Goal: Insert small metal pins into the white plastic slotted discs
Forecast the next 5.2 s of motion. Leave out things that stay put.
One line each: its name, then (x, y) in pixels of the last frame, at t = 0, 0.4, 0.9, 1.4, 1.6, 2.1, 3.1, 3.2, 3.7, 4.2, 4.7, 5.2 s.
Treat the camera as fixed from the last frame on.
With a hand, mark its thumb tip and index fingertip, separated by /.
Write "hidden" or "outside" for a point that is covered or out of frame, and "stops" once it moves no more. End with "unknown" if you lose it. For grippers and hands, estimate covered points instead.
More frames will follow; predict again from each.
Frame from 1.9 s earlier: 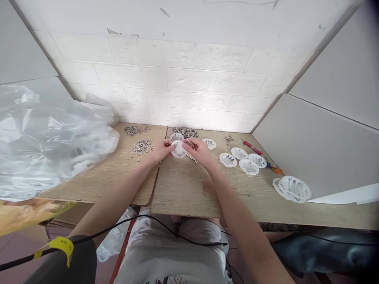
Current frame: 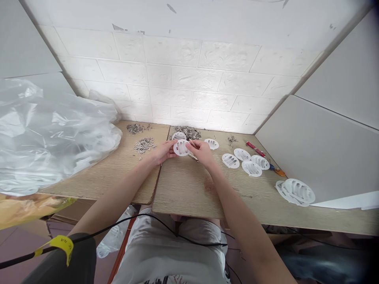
white slotted plastic disc: (182, 148) (182, 148) (183, 146) (181, 148) (182, 148) (183, 148) (180, 143) (179, 151) (181, 172) (181, 175) (186, 153) (188, 152)
thin pale stick tool: (194, 144) (194, 144) (194, 143) (194, 145) (194, 145) (194, 145) (191, 147) (192, 145) (200, 141) (196, 141) (191, 146) (194, 145)
left hand: (178, 140)/(182, 143) (178, 140)/(182, 144) (180, 139)/(180, 142) (182, 141)/(178, 145) (182, 140)/(180, 146) (182, 140)/(181, 146) (175, 141)/(176, 141) (176, 147)/(176, 147) (180, 171)/(180, 170) (178, 171)/(179, 169) (189, 150)/(188, 150) (187, 145)/(187, 146)
right hand: (186, 144)/(193, 150) (186, 144)/(190, 150) (187, 143)/(190, 148) (186, 144)/(194, 150) (187, 144)/(192, 150) (188, 143)/(187, 145) (183, 147)/(183, 145) (186, 145)/(187, 139) (197, 140)/(197, 133) (194, 141)/(192, 136) (187, 146)/(188, 150) (189, 146)/(188, 146)

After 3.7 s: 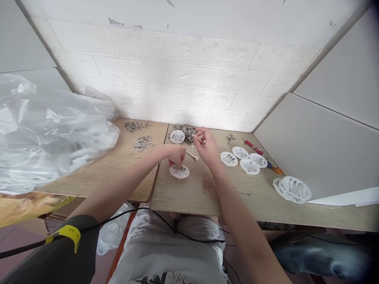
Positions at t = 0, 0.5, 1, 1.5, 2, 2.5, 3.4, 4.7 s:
white slotted plastic disc: (179, 170) (179, 173) (185, 151) (187, 151) (187, 151) (188, 148) (193, 142) (189, 145)
thin pale stick tool: (199, 139) (195, 139) (190, 144) (193, 143) (193, 142) (195, 139) hidden (197, 135)
left hand: (178, 169)/(178, 168) (176, 169)/(177, 167) (187, 148)/(186, 148) (186, 143)/(185, 144) (187, 142)/(186, 144) (185, 140)/(186, 144) (186, 139)/(186, 137) (187, 140)/(185, 142)
right hand: (195, 138)/(195, 131) (192, 140)/(191, 134) (185, 144)/(186, 148) (188, 144)/(187, 144) (188, 144)/(187, 144) (190, 142)/(189, 141) (187, 145)/(186, 136) (188, 139)/(190, 139)

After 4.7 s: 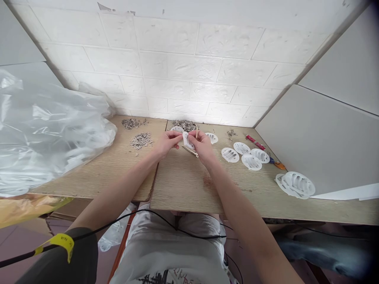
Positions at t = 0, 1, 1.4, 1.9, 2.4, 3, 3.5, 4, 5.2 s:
thin pale stick tool: (197, 131) (191, 138) (195, 135) (198, 138) hidden hidden hidden hidden hidden
left hand: (187, 136)/(185, 138) (185, 140)/(182, 145) (184, 134)/(183, 141) (187, 139)/(187, 136) (188, 140)/(189, 136) (186, 137)/(188, 135) (190, 143)/(191, 139) (190, 150)/(191, 138) (188, 137)/(186, 141)
right hand: (187, 135)/(190, 135) (187, 138)/(185, 140) (188, 137)/(188, 137) (190, 135)/(190, 136) (187, 137)/(189, 139) (191, 138)/(188, 141) (192, 140)/(189, 144) (192, 140)/(186, 139) (190, 138)/(185, 137)

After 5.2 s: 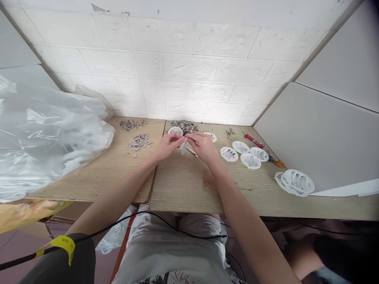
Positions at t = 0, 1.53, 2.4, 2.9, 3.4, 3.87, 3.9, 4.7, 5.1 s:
white slotted plastic disc: (184, 145) (181, 151) (179, 155) (174, 157) (175, 155) (179, 132) (180, 132) (185, 138) (186, 138)
left hand: (186, 138)/(184, 141) (186, 145)/(182, 150) (181, 152)/(180, 154) (172, 161)/(170, 157) (174, 155)/(170, 153) (180, 134)/(173, 135) (181, 135)/(173, 135) (183, 142)/(184, 136) (183, 141)/(184, 138)
right hand: (188, 138)/(183, 137) (188, 151)/(187, 154) (184, 153)/(181, 154) (165, 157)/(170, 148) (177, 149)/(175, 148) (186, 135)/(187, 133) (185, 135)/(187, 135) (191, 139)/(192, 141) (191, 139)/(192, 140)

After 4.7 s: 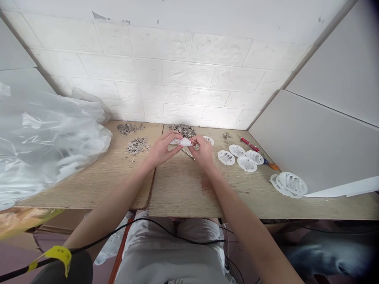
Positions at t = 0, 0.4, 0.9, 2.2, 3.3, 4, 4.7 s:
white slotted plastic disc: (184, 142) (185, 142) (179, 145) (180, 147) (179, 147) (179, 151) (180, 152)
left hand: (182, 146)/(183, 140) (182, 145)/(183, 142) (178, 135)/(179, 140) (177, 137)/(179, 141) (177, 137)/(178, 143) (183, 142)/(181, 145) (182, 145)/(183, 147)
right hand: (189, 143)/(190, 145) (190, 143)/(190, 144) (183, 143)/(186, 146) (184, 143)/(186, 148) (183, 143)/(186, 149) (182, 146)/(182, 143) (269, 173)/(288, 171)

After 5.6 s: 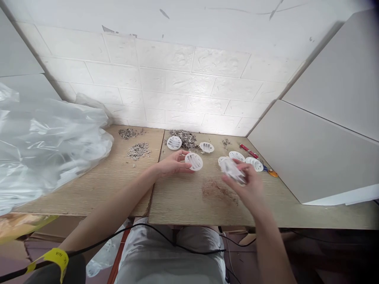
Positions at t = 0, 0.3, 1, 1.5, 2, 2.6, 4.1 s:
white slotted plastic disc: (194, 162) (195, 156) (195, 155) (196, 156) (191, 158) (189, 169) (187, 166)
stack of white slotted discs: (233, 170) (205, 155) (205, 158) (208, 161) (204, 163) (210, 161) (204, 160)
thin pale stick tool: hidden (213, 157) (213, 163) (217, 164) (213, 167) hidden (216, 170)
left hand: (194, 166)/(193, 157) (195, 161)/(195, 154) (200, 163)/(202, 145) (201, 166)/(205, 146) (200, 165)/(202, 147) (197, 159)/(203, 150) (197, 164)/(202, 146)
right hand: (224, 176)/(235, 172) (195, 162)/(204, 155) (198, 165)/(204, 155) (202, 165)/(207, 159) (200, 169)/(202, 160) (211, 166)/(213, 155) (196, 168)/(203, 162)

